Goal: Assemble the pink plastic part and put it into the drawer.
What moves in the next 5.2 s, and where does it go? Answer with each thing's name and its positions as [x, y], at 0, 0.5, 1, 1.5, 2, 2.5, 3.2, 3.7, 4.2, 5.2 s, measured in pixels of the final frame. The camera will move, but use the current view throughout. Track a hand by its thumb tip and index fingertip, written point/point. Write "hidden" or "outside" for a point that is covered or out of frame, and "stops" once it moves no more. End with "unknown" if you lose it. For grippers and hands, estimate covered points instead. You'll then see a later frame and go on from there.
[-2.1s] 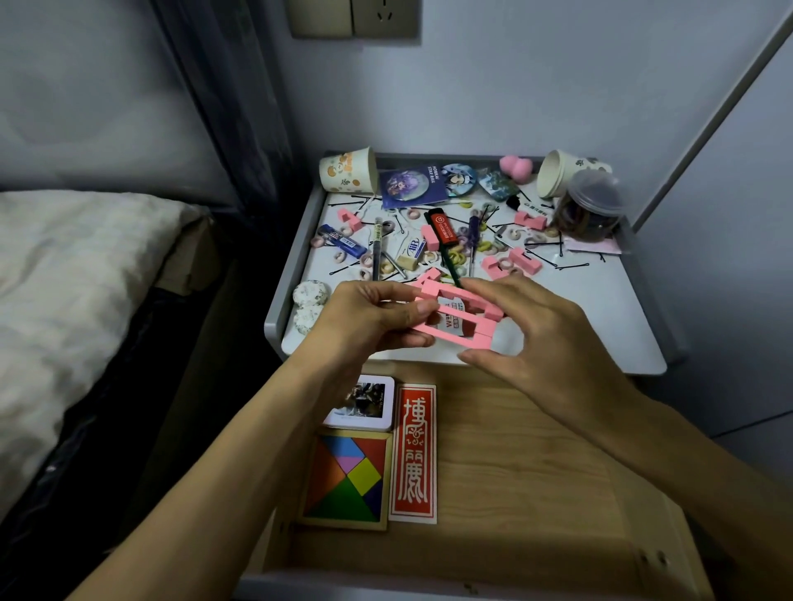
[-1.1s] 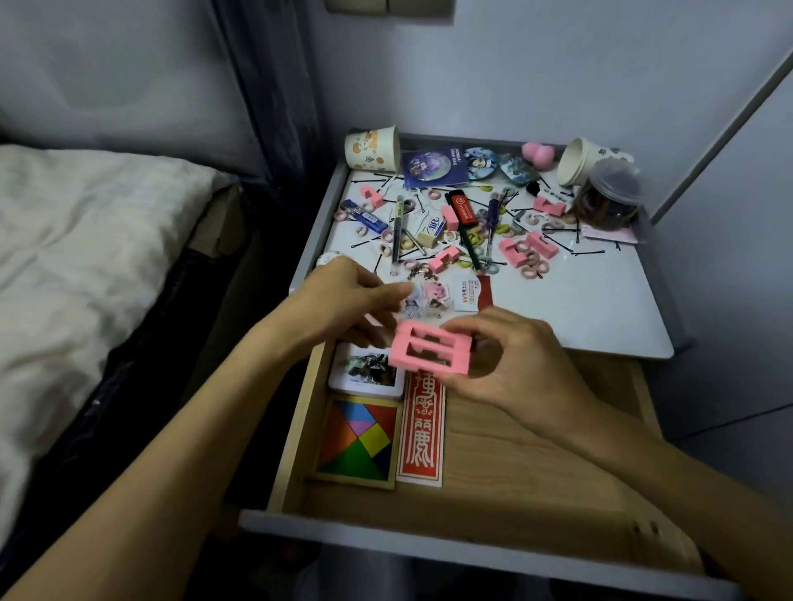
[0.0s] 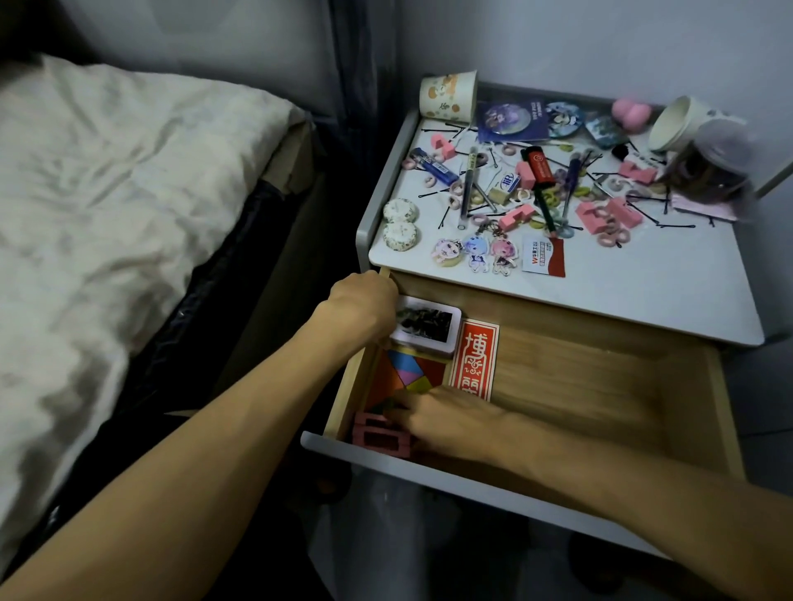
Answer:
small pink notched plastic piece: [442, 146] [442, 146] [442, 146] [442, 146] [453, 141] [457, 120] [532, 255] [538, 254] [551, 278] [544, 271]
small pink notched plastic piece: [517, 217] [517, 217] [517, 217] [502, 227] hidden hidden [567, 259] [558, 247] [550, 262] [537, 258]
small pink notched plastic piece: [525, 175] [525, 175] [525, 175] [525, 175] [529, 170] [500, 167] [582, 214] [581, 213] [556, 238] [572, 253]

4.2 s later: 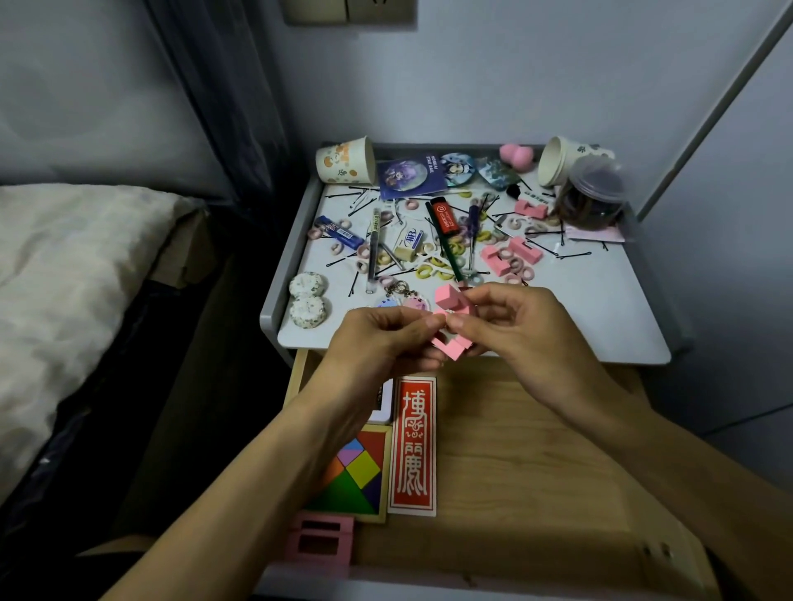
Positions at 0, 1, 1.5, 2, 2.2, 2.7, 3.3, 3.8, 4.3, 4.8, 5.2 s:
small pink notched plastic piece: [449, 343] [442, 336] [445, 344] [447, 347] [448, 349] [438, 348] [423, 369] [388, 551] [373, 552] stops
small pink notched plastic piece: [457, 316] [442, 316] [453, 325] [453, 327] [453, 328] [443, 328] [430, 351] [386, 533] [373, 535] stops
small pink notched plastic piece: [451, 297] [465, 312] [463, 305] [456, 311] [451, 311] [441, 312] [428, 334] [381, 519] [370, 522] stops
left hand: [436, 323]/[447, 328] [423, 319]/[433, 313] [434, 332]/[438, 320] [435, 334]/[436, 316] [436, 332]/[442, 318] [426, 332]/[430, 327] [415, 354]/[415, 352] [286, 398]/[277, 398] [293, 396]/[288, 392] stops
right hand: [452, 320]/[443, 306] [447, 330]/[447, 305] [459, 316]/[459, 284] [463, 317]/[449, 294] [458, 320]/[450, 296] [436, 369]/[441, 298] [423, 381]/[428, 324] [391, 537]/[379, 512] [389, 516]/[374, 504] [377, 521]/[353, 506] [368, 528]/[342, 512]

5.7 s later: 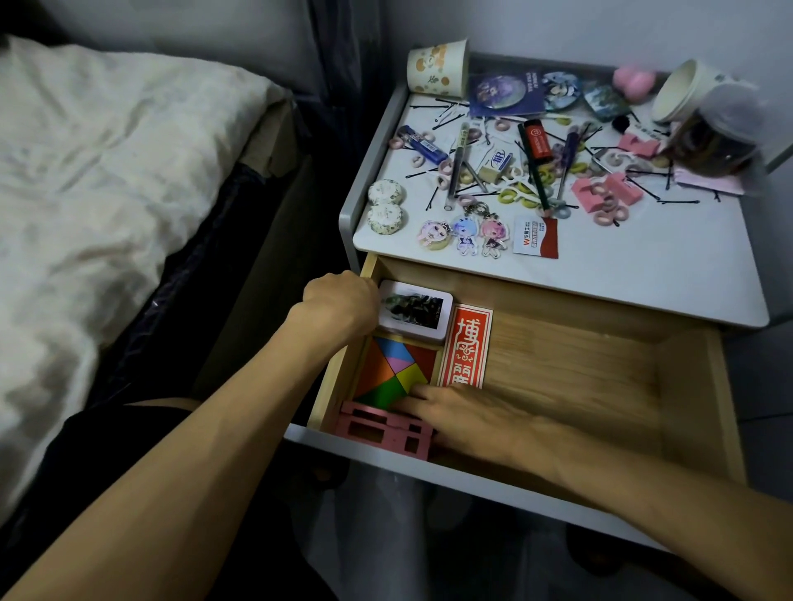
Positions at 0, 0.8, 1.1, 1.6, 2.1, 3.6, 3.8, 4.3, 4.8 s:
small pink notched plastic piece: [587, 193] [587, 193] [587, 193] [594, 195] [563, 187] [584, 265] [577, 257] [569, 254] [563, 249]
small pink notched plastic piece: [622, 188] [622, 188] [622, 188] [624, 185] hidden [583, 226] [579, 226] [569, 233] [577, 228]
small pink notched plastic piece: [639, 144] [639, 144] [639, 144] [639, 144] hidden [625, 202] [625, 208] [608, 225] [610, 225]
left hand: [360, 311]/[354, 307] [560, 201]/[564, 175] [596, 190]/[603, 178] [605, 185]/[603, 168] [552, 175]/[564, 175] [581, 252]/[586, 253] [571, 237]/[578, 241] [559, 237]/[569, 236] [555, 227]/[565, 214]
right hand: [422, 427]/[390, 399] [621, 177]/[620, 165] [640, 168]/[629, 167] [624, 180]/[617, 162] [662, 133]/[646, 89] [599, 207]/[596, 195] [599, 212]/[594, 198] [587, 231]/[577, 224] [587, 231]/[577, 222]

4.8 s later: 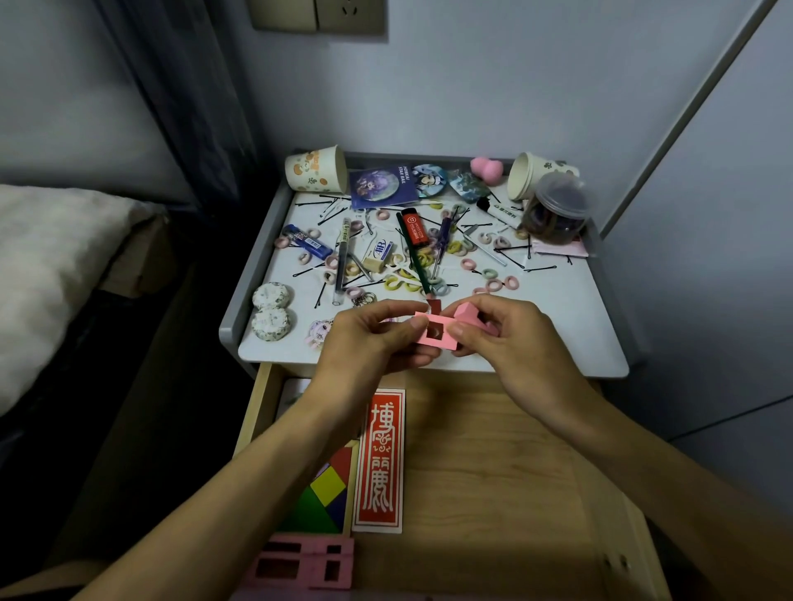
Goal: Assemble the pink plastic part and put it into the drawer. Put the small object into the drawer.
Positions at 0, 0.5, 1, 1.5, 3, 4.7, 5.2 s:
small pink notched plastic piece: [435, 341] [434, 348] [441, 363] [437, 362] [353, 446] [254, 578] [254, 579]
small pink notched plastic piece: [440, 322] [441, 329] [447, 345] [442, 344] [356, 421] [261, 557] [260, 558]
small pink notched plastic piece: [470, 315] [476, 302] [460, 312] [444, 327] [357, 404] [266, 540] [264, 542]
left hand: [420, 325]/[428, 309] [424, 332]/[427, 319] [435, 347]/[440, 329] [427, 348]/[434, 336] [300, 361]/[277, 379] unknown
right hand: [451, 323]/[441, 315] [461, 310]/[453, 300] [459, 317]/[444, 302] [439, 338]/[435, 310] [363, 465]/[349, 397] [282, 539]/[258, 525] [300, 460]/[284, 438]

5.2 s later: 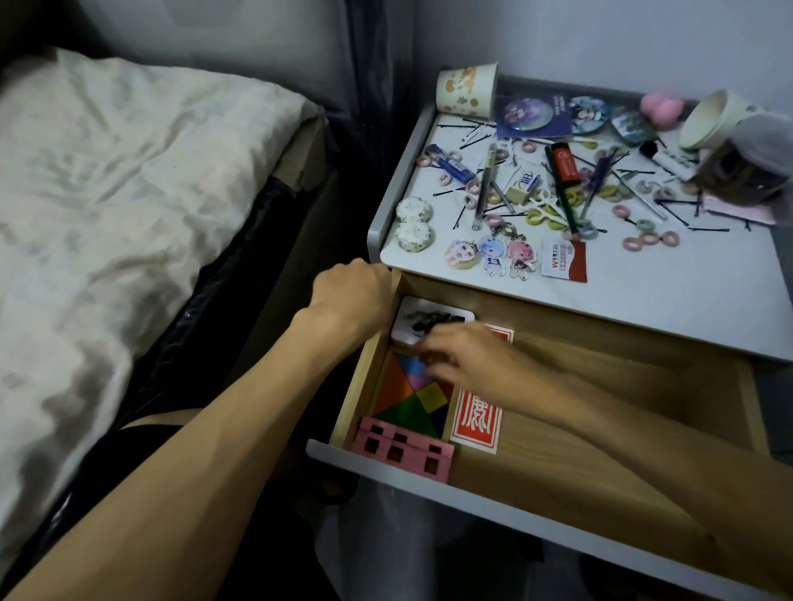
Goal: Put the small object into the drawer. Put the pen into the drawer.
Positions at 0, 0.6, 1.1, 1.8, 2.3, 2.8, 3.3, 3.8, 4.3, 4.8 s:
round cartoon character badge: [462, 253] [467, 251] [483, 225] [435, 375] [376, 433] stops
white floral round discs: [414, 223] [428, 218] [424, 214] [436, 213] [418, 256] [422, 270] [459, 341] [424, 446] stops
left hand: [379, 289]/[371, 282] [427, 229]/[416, 207] [430, 194]/[441, 186] [446, 228]/[447, 201] [434, 269]/[432, 245] [433, 285]/[435, 262] [471, 358]/[483, 300] [406, 313]/[393, 312] [402, 307]/[393, 318] [403, 296]/[390, 303]
right hand: [428, 362]/[413, 341] [456, 265]/[451, 235] [479, 229]/[481, 221] [430, 376]/[432, 368] [371, 428]/[382, 412] [392, 402]/[391, 389] [449, 321]/[446, 322] [418, 457]/[415, 426] [410, 444]/[402, 425] [429, 399]/[420, 385]

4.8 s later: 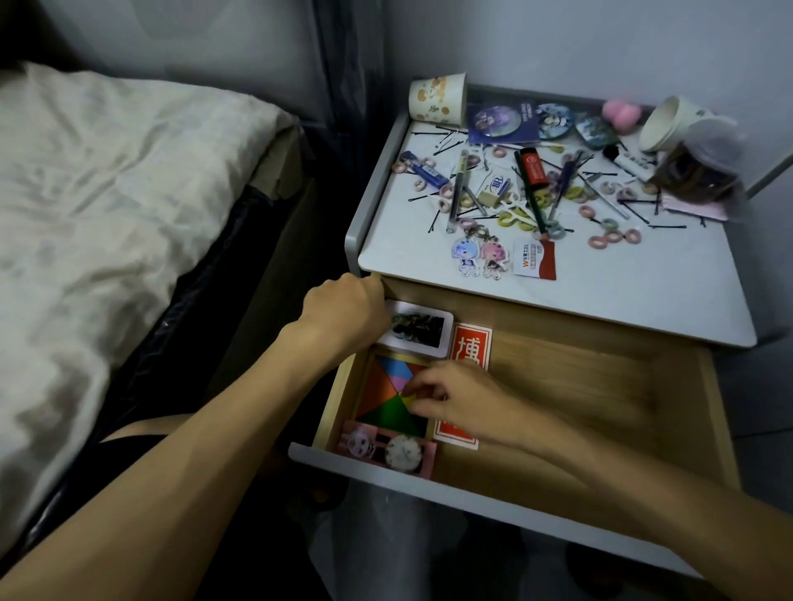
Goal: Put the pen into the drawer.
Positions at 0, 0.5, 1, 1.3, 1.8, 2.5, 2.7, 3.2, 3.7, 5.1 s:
clear and black pen: [457, 191] [457, 191] [454, 188] [452, 185] [447, 181] [378, 168] [387, 177] [404, 205] [419, 215] [473, 268]
green pencil: [530, 193] [530, 193] [528, 184] [532, 185] [524, 171] [407, 166] [413, 178] [431, 200] [450, 191] [505, 262]
clear pen with purple cap: [560, 188] [560, 188] [560, 188] [560, 188] [560, 188] [560, 188] [560, 188] [560, 188] [560, 188] [551, 218]
left hand: [381, 299]/[368, 305] [451, 231]/[450, 226] [468, 174]/[461, 154] [475, 176]/[465, 148] [450, 151]/[458, 160] [390, 119]/[393, 130] [404, 134]/[407, 142] [425, 155]/[425, 168] [439, 149]/[438, 163] [507, 198]/[518, 217]
right hand: [409, 398]/[400, 385] [522, 272]/[527, 251] [535, 190]/[541, 184] [548, 184]/[545, 170] [521, 178]/[516, 152] [459, 203]/[455, 202] [467, 303]/[461, 300] [487, 357]/[464, 330] [577, 206]/[567, 202] [556, 221]/[537, 203]

